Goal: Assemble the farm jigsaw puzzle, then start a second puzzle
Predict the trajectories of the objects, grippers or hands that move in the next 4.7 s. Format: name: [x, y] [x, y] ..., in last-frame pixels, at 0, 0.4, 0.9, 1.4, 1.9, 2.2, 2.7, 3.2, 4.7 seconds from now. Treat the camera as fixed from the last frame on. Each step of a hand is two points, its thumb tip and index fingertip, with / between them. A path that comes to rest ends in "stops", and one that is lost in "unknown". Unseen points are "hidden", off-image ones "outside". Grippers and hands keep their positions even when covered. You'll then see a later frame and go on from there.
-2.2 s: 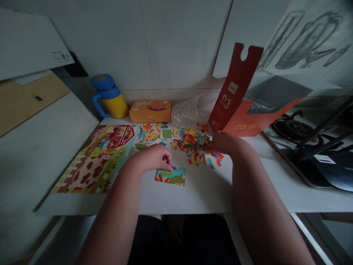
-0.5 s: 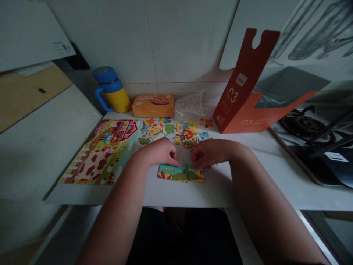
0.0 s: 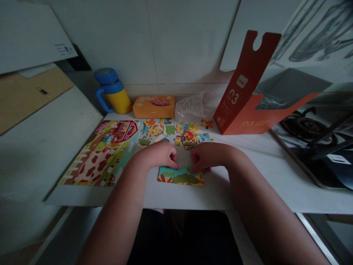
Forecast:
red and orange lion puzzle piece: [189, 136] [189, 136] [190, 134] [199, 137] [197, 140] [204, 137] hidden hidden hidden
left hand: [178, 169]/[173, 167] [180, 163]/[171, 164] [166, 140]/[161, 146] [140, 132]/[143, 132] [142, 133]/[138, 136] [147, 134]/[145, 136] [152, 134]/[149, 137] [153, 134]/[150, 137] [159, 135]/[157, 139]
right hand: [194, 175]/[200, 169] [193, 147]/[201, 151] [186, 140]/[188, 132] [201, 141]/[200, 137] [192, 146]/[191, 139] [205, 145]/[201, 139] [214, 126]/[212, 129] [211, 148]/[212, 142] [194, 135]/[198, 123]

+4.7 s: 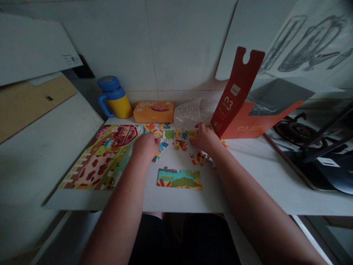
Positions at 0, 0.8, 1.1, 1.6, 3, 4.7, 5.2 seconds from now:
yellow puzzle piece with green leaves: [192, 134] [192, 134] [196, 136] [197, 134] [209, 180] [206, 183] [206, 183]
left hand: [159, 139]/[156, 143] [161, 141]/[159, 144] [164, 141]/[162, 143] [169, 144]/[167, 145] [182, 172]/[181, 164] [148, 121]/[145, 133] [125, 112]/[129, 127]
right hand: [192, 139]/[196, 128] [196, 141]/[199, 131] [196, 141]/[201, 137] [196, 138]/[200, 131] [206, 177]/[204, 171] [207, 124]/[209, 130] [204, 124]/[207, 132]

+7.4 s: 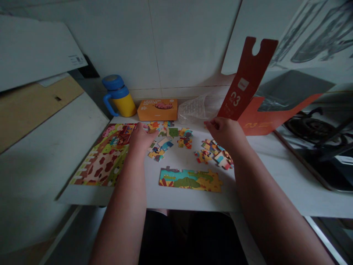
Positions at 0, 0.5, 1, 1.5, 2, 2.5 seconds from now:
left hand: [155, 131]/[147, 128] [157, 136]/[152, 134] [149, 130]/[148, 130] [149, 128]/[150, 125] [161, 136]/[160, 135] [162, 137]/[161, 137]
right hand: [207, 124]/[211, 131] [207, 124]/[211, 131] [209, 123]/[212, 130] [223, 116]/[224, 123] [224, 144]/[230, 138] [261, 145]/[261, 144]

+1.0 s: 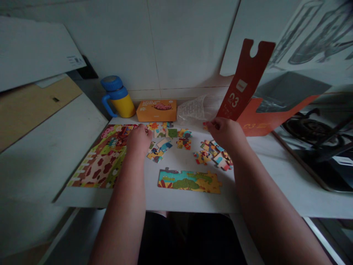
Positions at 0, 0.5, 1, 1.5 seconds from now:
left hand: [148, 131]/[147, 131] [148, 129]/[149, 126] [160, 137]/[159, 136] [161, 138]/[160, 138]
right hand: [208, 124]/[211, 131] [222, 117]/[223, 124] [223, 145]/[229, 139] [260, 146]/[260, 145]

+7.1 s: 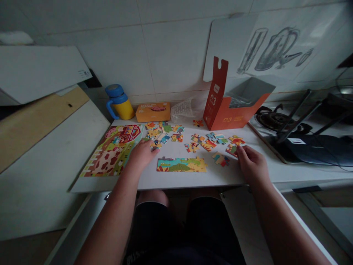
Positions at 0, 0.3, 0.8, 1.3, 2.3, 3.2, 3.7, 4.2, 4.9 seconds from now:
yellow puzzle piece with dark patch: [155, 146] [154, 147] [154, 147] [185, 150] [186, 154] [185, 157] [185, 156] [184, 158] [185, 155]
left hand: [157, 149]/[152, 143] [154, 151]/[152, 145] [154, 153]/[152, 147] [181, 153]/[185, 149] [180, 155]/[185, 151] [183, 176]/[183, 167] [185, 178]/[186, 168] [185, 178]/[188, 167] [186, 179]/[188, 164]
right hand: [237, 147]/[236, 157] [237, 147]/[236, 157] [236, 147]/[235, 157] [235, 147]/[234, 155] [197, 152]/[192, 146] [185, 161]/[182, 155] [185, 159]/[183, 154] [185, 156]/[182, 155] [202, 133]/[202, 133]

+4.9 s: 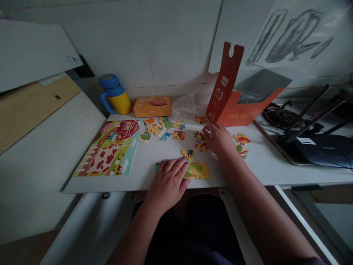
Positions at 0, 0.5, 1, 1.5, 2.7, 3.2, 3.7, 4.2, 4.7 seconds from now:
yellow and orange puzzle piece: [201, 146] [201, 146] [201, 146] [201, 146] [199, 145] [197, 147] [189, 149] stops
left hand: [188, 180]/[190, 164] [188, 180]/[189, 168] [188, 179]/[189, 168] [187, 179]/[190, 166] [187, 179]/[189, 166] [189, 183]/[190, 170] stops
right hand: [205, 131]/[205, 131] [186, 156]/[190, 151] [186, 161]/[191, 151] [205, 133]/[206, 137] [191, 150]/[195, 143] [192, 141]/[192, 135] [185, 143]/[185, 141] [184, 149]/[183, 143] [184, 150]/[184, 147]

